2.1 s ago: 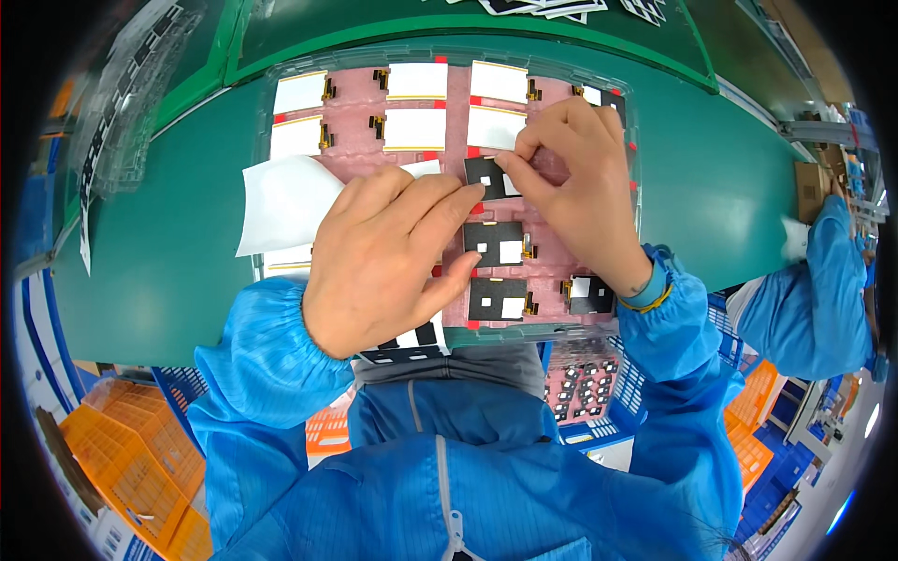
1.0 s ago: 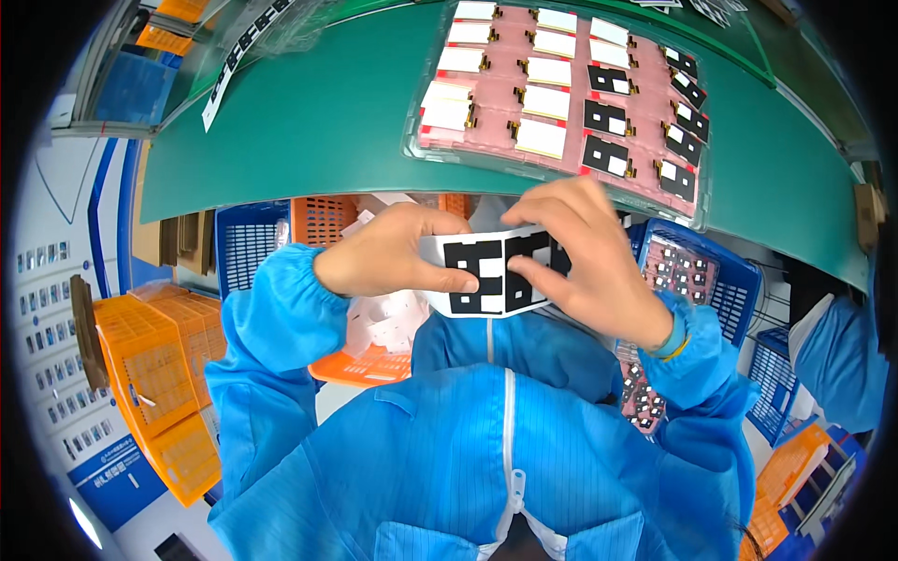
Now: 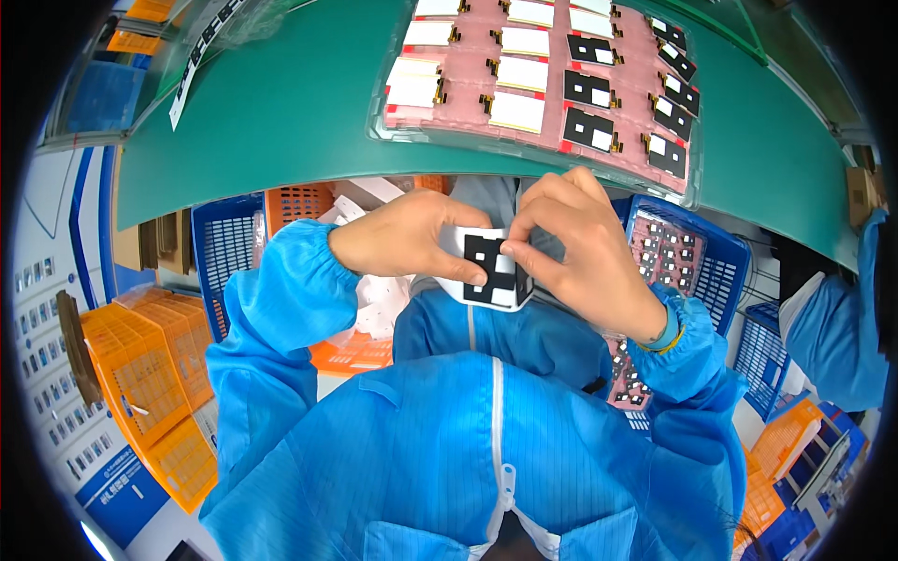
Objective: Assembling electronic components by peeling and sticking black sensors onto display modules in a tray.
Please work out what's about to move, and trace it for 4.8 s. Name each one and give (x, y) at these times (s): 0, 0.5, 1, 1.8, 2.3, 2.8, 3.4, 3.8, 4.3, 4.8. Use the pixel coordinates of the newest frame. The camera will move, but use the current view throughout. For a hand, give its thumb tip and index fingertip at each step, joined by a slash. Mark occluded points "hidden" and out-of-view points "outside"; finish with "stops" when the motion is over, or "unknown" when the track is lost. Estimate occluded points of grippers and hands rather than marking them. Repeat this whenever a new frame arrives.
white backing strip with black stickers: (484, 269) (496, 263) (494, 263) (472, 70) (464, 50) (465, 50) (465, 47) (466, 45) (475, 54) (484, 65)
black sensor sticker: (488, 254) (500, 251) (600, 196) (603, 14) (593, 18) (592, 20) (593, 22) stops
left hand: (481, 287)/(484, 251) (500, 278)/(495, 253) (488, 281)/(486, 253) (565, 85)/(557, 51) (565, 85)/(570, 39) (560, 85)/(568, 39) (560, 82)/(570, 39) (563, 78)/(571, 35) (563, 70)/(585, 43) (567, 71)/(585, 42)
right hand: (515, 248)/(529, 241) (523, 244)/(536, 241) (634, 228)/(643, 213) (613, 13)/(623, 27) (601, 19)/(614, 32) (600, 21)/(615, 34) (598, 22)/(615, 33) (595, 30)/(615, 33) (611, 29)/(624, 18) (637, 8)/outside

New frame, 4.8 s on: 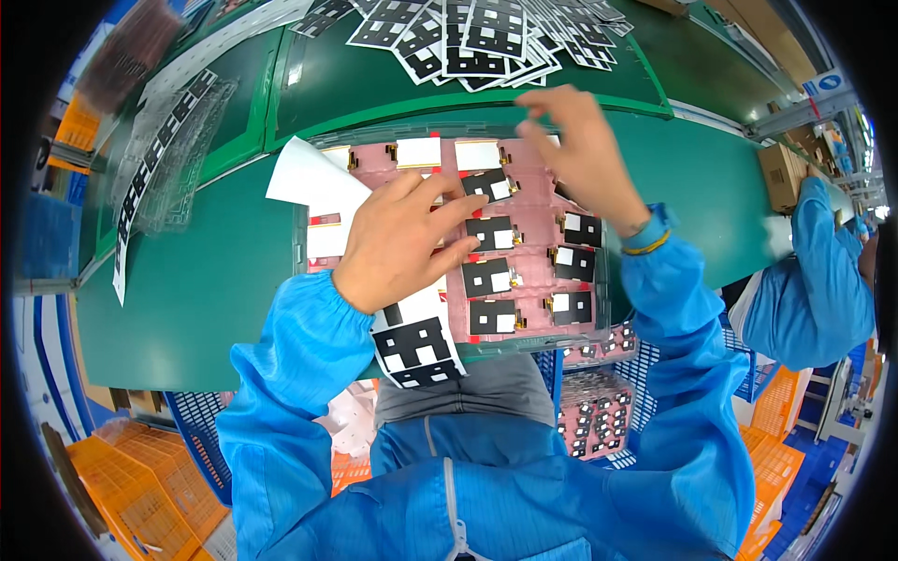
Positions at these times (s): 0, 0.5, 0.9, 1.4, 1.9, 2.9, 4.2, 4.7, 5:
white backing strip with black stickers: (386, 259) (396, 272) (395, 307) (382, 398) (400, 426) (423, 273) (405, 258) stops
black sensor sticker: hidden hidden (373, 326) (385, 425) (423, 447) (493, 133) (483, 160) stops
left hand: (466, 241)/(479, 204) (470, 233)/(476, 204) (467, 200)/(442, 194) (375, 419)/(366, 381) (418, 436)/(411, 416) (457, 214)/(451, 200) (446, 222)/(460, 178) stops
right hand: (531, 129)/(530, 108) (552, 157)/(549, 140) (465, 280)/(466, 248) (464, 398)/(460, 369) (452, 443)/(455, 435) (505, 121)/(514, 127) (491, 143)/(509, 148) stops

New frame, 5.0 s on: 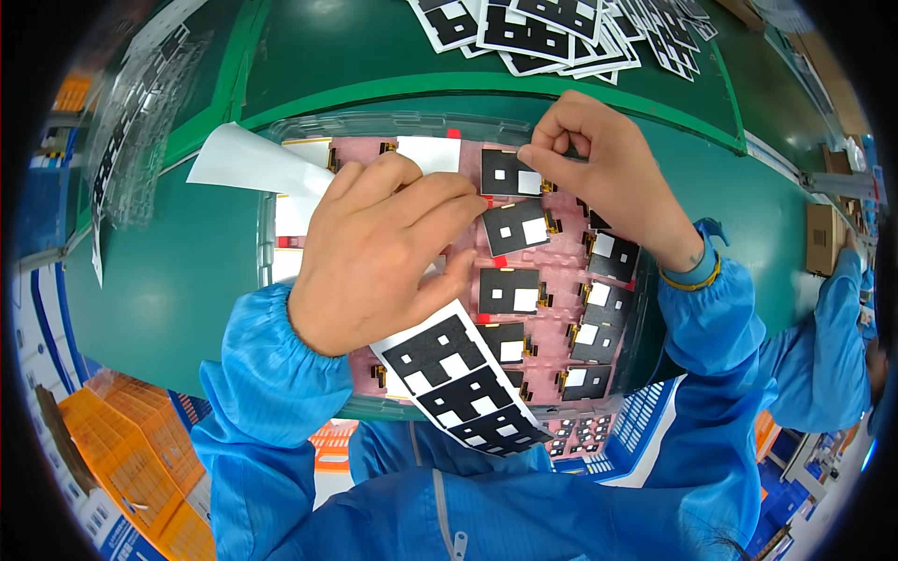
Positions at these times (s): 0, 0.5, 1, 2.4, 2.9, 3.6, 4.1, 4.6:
white backing strip with black stickers: (393, 302) (417, 306) (393, 394) (363, 477) (372, 504) (407, 468) (400, 455) (405, 481)
black sensor sticker: hidden hidden hidden hidden (383, 491) (412, 458) (411, 450) (453, 444)
left hand: (449, 250)/(477, 202) (490, 247)/(502, 205) (456, 303)/(413, 280) (364, 500)/(341, 471) (366, 510)/(368, 483) (416, 478)/(399, 441) (418, 455)/(413, 428) (396, 493)/(393, 470)
right hand: (522, 158)/(543, 154) (513, 152)/(522, 141) (467, 390)/(460, 319) (379, 499)/(369, 468) (425, 524)/(430, 528) (430, 458)/(440, 461) (431, 465)/(434, 469) (481, 445)/(480, 430)

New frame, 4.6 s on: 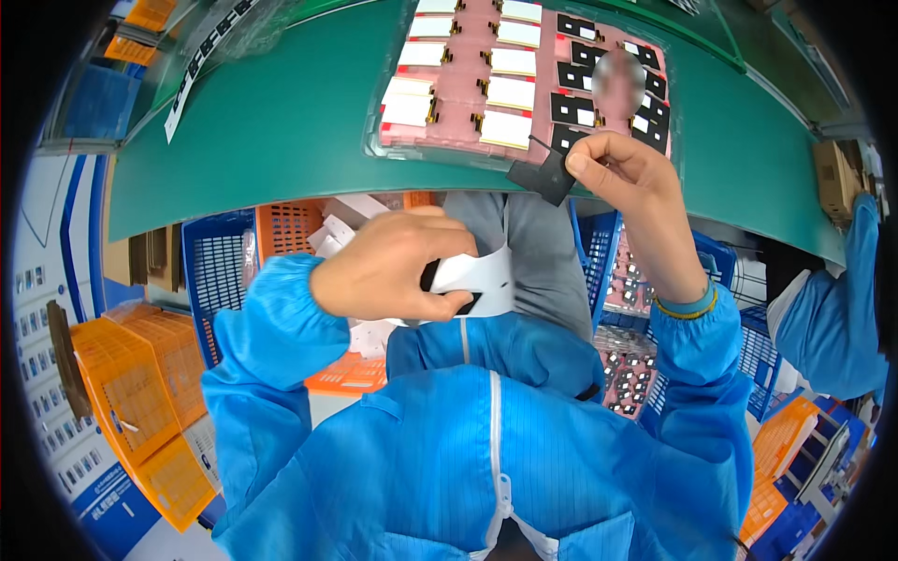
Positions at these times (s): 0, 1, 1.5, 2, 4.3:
white backing strip with black stickers: (470, 280) (398, 172) (392, 174) (395, 175) (453, 271)
black sensor sticker: (542, 175) (510, 136) (509, 138) (510, 140) (502, 133)
left hand: (456, 298)/(460, 263) (455, 194)/(464, 152) (455, 190)/(470, 151) (454, 186)/(470, 152) (459, 280)/(452, 263)
right hand: (570, 157)/(566, 164) (524, 124)/(544, 130) (524, 125)/(544, 130) (524, 128)/(542, 129) (488, 297)/(485, 277)

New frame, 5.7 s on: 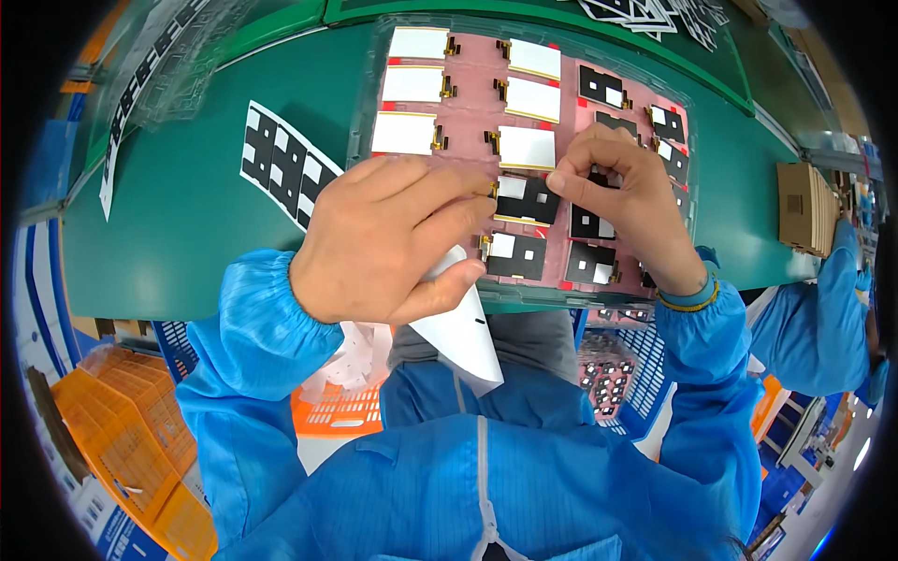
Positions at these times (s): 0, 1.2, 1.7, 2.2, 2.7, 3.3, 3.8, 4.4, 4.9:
white backing strip with black stickers: (386, 245) (387, 251) (387, 251) (433, 367) (459, 395) (478, 399) (475, 377) (478, 381) (476, 344)
black sensor sticker: hidden hidden hidden hidden (434, 373) (490, 382) (494, 362) (492, 361) (535, 343)
left hand: (469, 266)/(484, 204) (470, 254)/(481, 200) (478, 264)/(485, 204) (476, 313)/(446, 272) (423, 412)/(421, 362) (485, 419)/(483, 362) (473, 393)/(471, 340) (488, 393)/(477, 350) (484, 379)/(474, 347)
right hand: (552, 184)/(563, 185) (546, 184)/(561, 184) (545, 187)/(559, 182) (499, 343)/(492, 298) (545, 374)/(555, 359) (517, 385)/(532, 377) (522, 363)/(538, 357) (518, 357)/(532, 353) (516, 395)/(523, 387)

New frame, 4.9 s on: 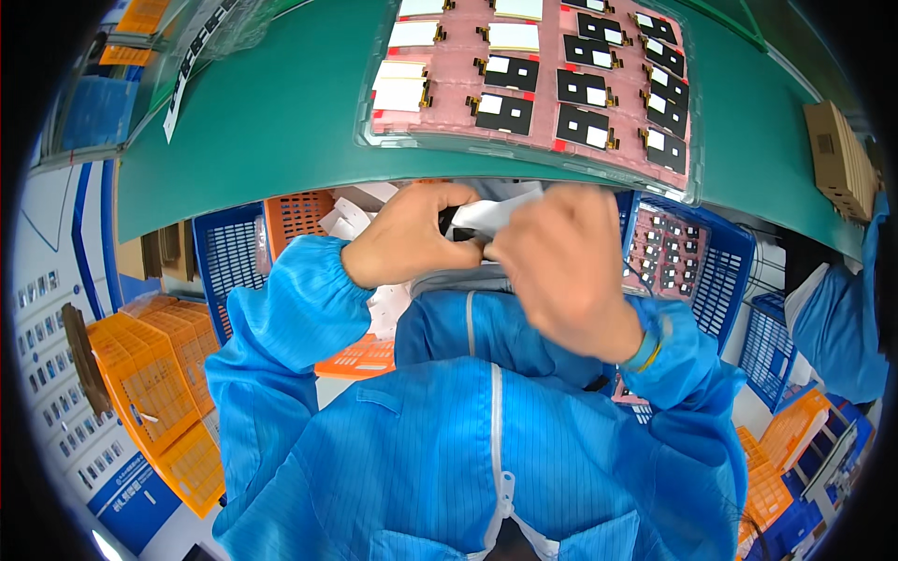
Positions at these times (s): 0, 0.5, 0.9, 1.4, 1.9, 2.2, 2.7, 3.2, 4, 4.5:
white backing strip with black stickers: (477, 222) (449, 265) (406, 119) (398, 100) (395, 99) (395, 98) (396, 98) (396, 100) (404, 110) (404, 112)
black sensor sticker: (520, 189) (566, 151) (535, 33) (520, 49) (520, 49) (520, 49) (520, 49) (515, 49) (513, 42) (506, 44)
left hand: (483, 259)/(476, 229) (471, 320)/(462, 241) (462, 93)/(446, 83) (478, 97)/(477, 56) (477, 102)/(480, 54) (477, 103)/(480, 53) (476, 100)/(479, 51) (478, 95)/(477, 53) (488, 74)/(491, 36) (478, 66)/(479, 41)
right hand: (506, 259)/(512, 245) (598, 137)/(596, 139) (547, 15)/(558, 26) (530, 33)/(544, 41) (530, 31)/(542, 39) (529, 31)/(544, 40) (528, 34)/(545, 41) (529, 46)/(537, 34) (533, 49)/(545, 27) (528, 51)/(498, 28)

